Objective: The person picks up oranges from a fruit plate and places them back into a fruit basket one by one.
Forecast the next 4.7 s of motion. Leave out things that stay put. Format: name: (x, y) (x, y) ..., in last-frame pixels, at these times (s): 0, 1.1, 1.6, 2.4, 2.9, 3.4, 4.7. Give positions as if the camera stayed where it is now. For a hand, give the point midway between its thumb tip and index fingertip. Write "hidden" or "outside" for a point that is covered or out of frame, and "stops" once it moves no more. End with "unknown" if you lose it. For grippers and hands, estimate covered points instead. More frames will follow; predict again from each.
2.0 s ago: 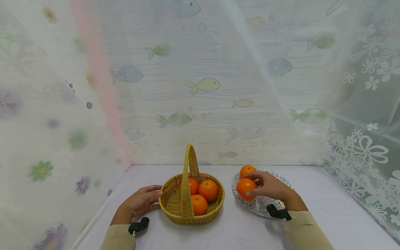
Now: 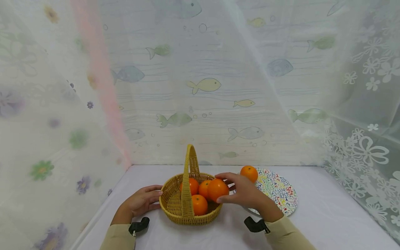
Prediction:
orange: (217, 190) (209, 199) (208, 200) (201, 205) stops
right hand: (213, 187) (206, 197) (205, 198) (205, 201) (206, 202) (214, 194) (243, 170)

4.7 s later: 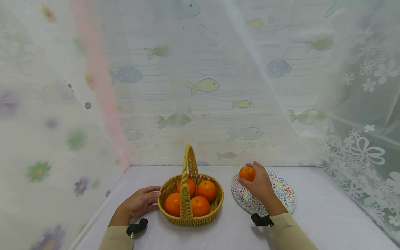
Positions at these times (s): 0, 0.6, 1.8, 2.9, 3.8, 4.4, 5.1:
orange: (247, 175) (247, 175) (245, 181) (232, 172) (219, 183) (214, 189) (212, 191)
right hand: (241, 171) (242, 173) (242, 177) (228, 168) (214, 179) (209, 185) (208, 188)

